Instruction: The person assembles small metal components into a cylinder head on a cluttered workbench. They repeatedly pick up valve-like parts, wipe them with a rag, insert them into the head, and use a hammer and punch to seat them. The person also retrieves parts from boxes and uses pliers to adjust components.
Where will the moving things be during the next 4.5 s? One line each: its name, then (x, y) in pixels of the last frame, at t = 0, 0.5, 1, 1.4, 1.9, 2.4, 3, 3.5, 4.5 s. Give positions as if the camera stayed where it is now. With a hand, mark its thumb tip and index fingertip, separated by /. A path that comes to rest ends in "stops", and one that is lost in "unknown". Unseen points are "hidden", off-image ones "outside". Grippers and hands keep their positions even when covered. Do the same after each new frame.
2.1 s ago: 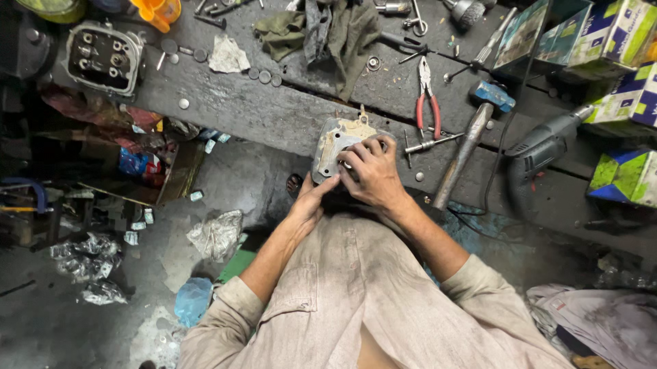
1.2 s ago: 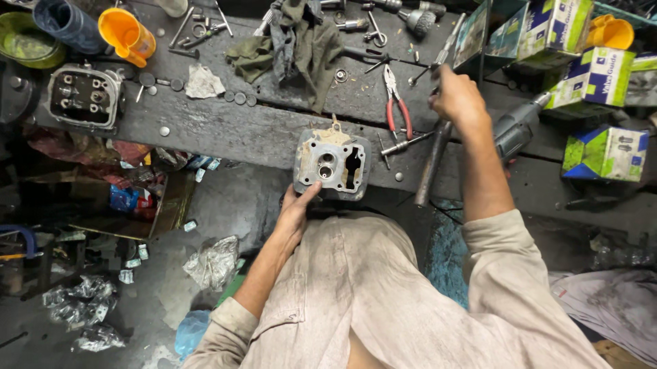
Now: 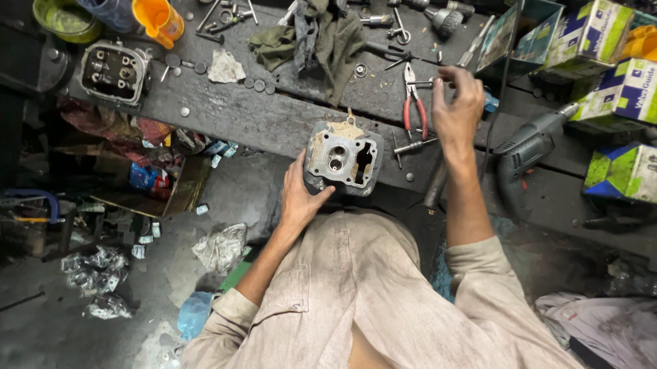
aluminium cylinder head: (344, 159) (337, 154) (313, 130) (304, 138) (299, 135) (310, 137) (316, 136) (316, 136) (330, 142)
grey electric drill: (531, 147) (531, 147) (531, 147) (531, 147) (547, 150) (564, 201) (506, 166) (531, 174) (530, 163)
left hand: (332, 190)/(302, 150) (320, 178)/(300, 153) (279, 153)/(320, 179) (252, 159)/(288, 177) (266, 121)/(258, 112) (284, 112)/(283, 98) (285, 118)/(280, 103) (283, 118)/(278, 105) (285, 142)/(282, 132)
right hand: (437, 82)/(441, 72) (424, 122)/(424, 113) (452, 142)/(452, 135) (479, 174)/(534, 162) (521, 166)/(568, 154) (553, 269)/(547, 224) (489, 226)/(531, 188) (516, 207)/(551, 182) (489, 193)/(545, 158)

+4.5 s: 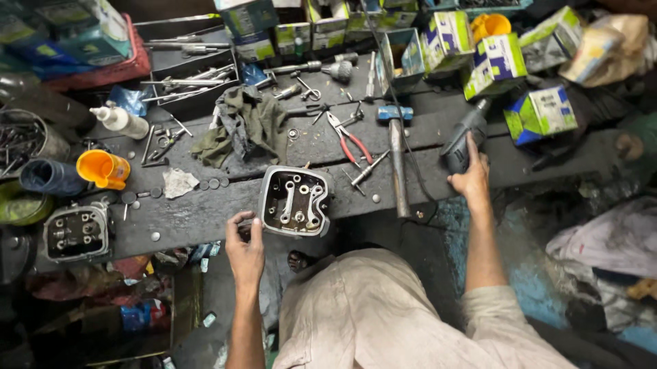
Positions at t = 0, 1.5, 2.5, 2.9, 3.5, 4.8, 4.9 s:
steel engine valve: (357, 108) (357, 108) (306, 169) (283, 179) hidden (240, 192) (240, 192)
left hand: (257, 219)/(251, 213) (247, 256)/(239, 235) (301, 175)/(298, 160) (282, 184)/(277, 166) (282, 176)/(264, 157) (269, 189)/(275, 177) (269, 188)/(275, 177)
right hand: (450, 179)/(473, 132) (345, 129)/(349, 113) (314, 161)/(312, 160) (370, 116)/(371, 105) (298, 185)/(280, 170) (428, 51)/(423, 46) (442, 13)/(439, 5)

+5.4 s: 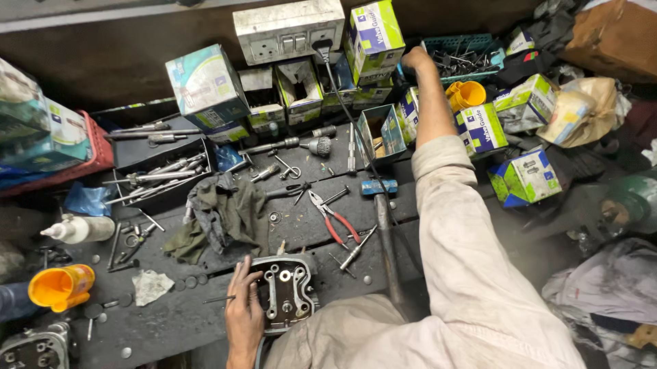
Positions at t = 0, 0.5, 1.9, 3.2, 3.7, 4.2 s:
steel engine valve: (220, 299) (221, 306) (220, 301) (259, 228) (241, 252) (247, 249)
small metal valve guide: hidden hidden hidden (338, 233) (326, 249) (319, 247)
left hand: (251, 283)/(258, 274) (248, 287)/(255, 280) (253, 284)/(258, 278) (334, 245)/(322, 219) (324, 261)/(312, 244) (322, 258)/(315, 245)
right hand: (388, 58)/(397, 55) (380, 48)/(383, 58) (401, 64)/(398, 65) (347, 226)/(352, 217) (337, 254)/(340, 235) (322, 250)/(325, 237)

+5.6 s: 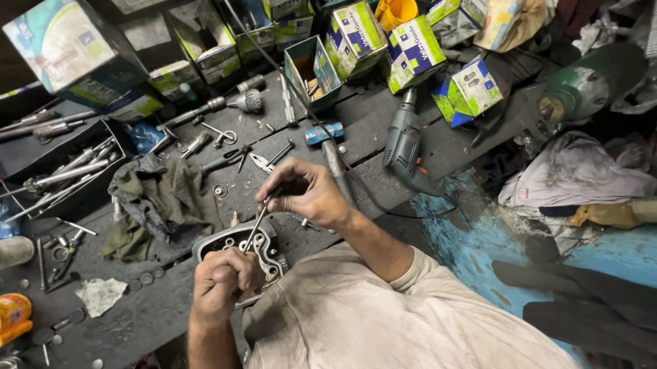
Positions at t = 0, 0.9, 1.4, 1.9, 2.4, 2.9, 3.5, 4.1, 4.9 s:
steel engine valve: (255, 228) (249, 244) (252, 247) (263, 225) hidden hidden hidden (275, 236) (241, 240)
small metal valve guide: (273, 195) (283, 218) (280, 223) (283, 194) (231, 220) (180, 253) (196, 260) (140, 283) (204, 241)
left hand: (217, 276)/(243, 284) (200, 271)/(222, 288) (210, 281)/(236, 287) (259, 259)/(263, 252) (243, 223)/(239, 210) (190, 261)/(189, 262) (216, 254)/(209, 274) (137, 292)/(146, 271) (202, 245)/(204, 231)
right hand: (269, 205)/(273, 189) (284, 217)/(290, 203) (283, 226)/(292, 209) (281, 208)/(279, 181) (254, 229)/(246, 219) (258, 284)/(252, 269) (247, 278)/(249, 271) (297, 234)/(299, 241) (275, 248)/(278, 246)

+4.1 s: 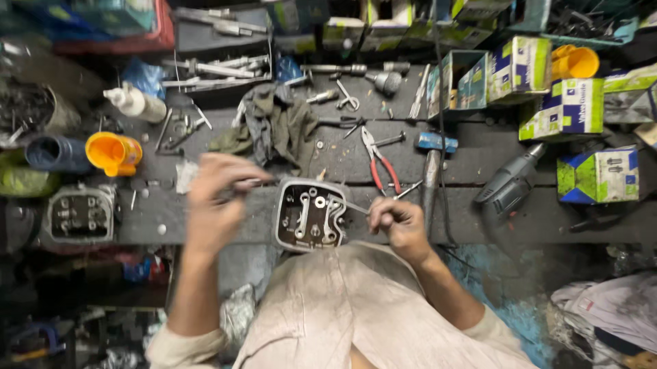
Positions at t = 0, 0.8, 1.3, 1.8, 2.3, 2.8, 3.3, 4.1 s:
steel engine valve: (356, 208) (339, 195) (349, 197) (348, 203) (340, 195) (294, 194) (294, 183) (326, 190)
small metal valve guide: (246, 184) (309, 179) (315, 189) (318, 198) (291, 188) (270, 180) (259, 164) hidden
left hand: (239, 190)/(257, 178) (304, 182)/(317, 171) (314, 191)/(321, 180) (308, 202)/(329, 188) (323, 197)/(327, 184) (273, 180)/(260, 172) (258, 161)/(243, 164) (322, 199)/(329, 173)
right hand: (380, 216)/(373, 224) (368, 218)/(363, 218) (375, 199)/(377, 216) (377, 212)/(373, 218) (349, 195)/(347, 205) (321, 220)/(313, 217) (316, 197)/(318, 205) (336, 206)/(329, 185)

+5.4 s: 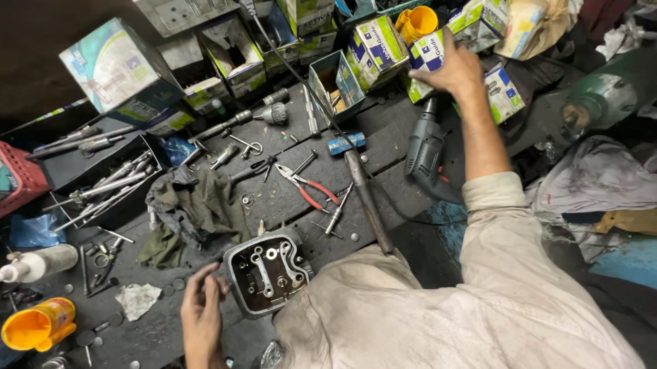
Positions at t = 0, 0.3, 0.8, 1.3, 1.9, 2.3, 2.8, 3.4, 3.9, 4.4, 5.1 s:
small metal valve guide: hidden hidden hidden hidden (458, 43) (375, 153) (297, 216) (269, 243) (310, 290) (392, 209) hidden
left hand: (213, 278)/(217, 266) (220, 267)/(224, 252) (225, 267)/(230, 254) (219, 275)/(224, 263) (222, 276)/(226, 262) (299, 235)/(295, 215) (300, 225)/(293, 208) (265, 250)/(267, 226) (322, 295)/(319, 283) (398, 214)/(392, 204) (418, 80)/(394, 59)
right hand: (414, 76)/(450, 23) (425, 51)/(472, 12) (423, 75)/(420, 67) (418, 59)/(415, 50) (446, 41)/(449, 28) (390, 148)/(398, 121) (310, 212)/(316, 194) (319, 219)/(309, 213) (359, 266)/(353, 261) (421, 216)/(415, 210) (495, 140)/(490, 137)

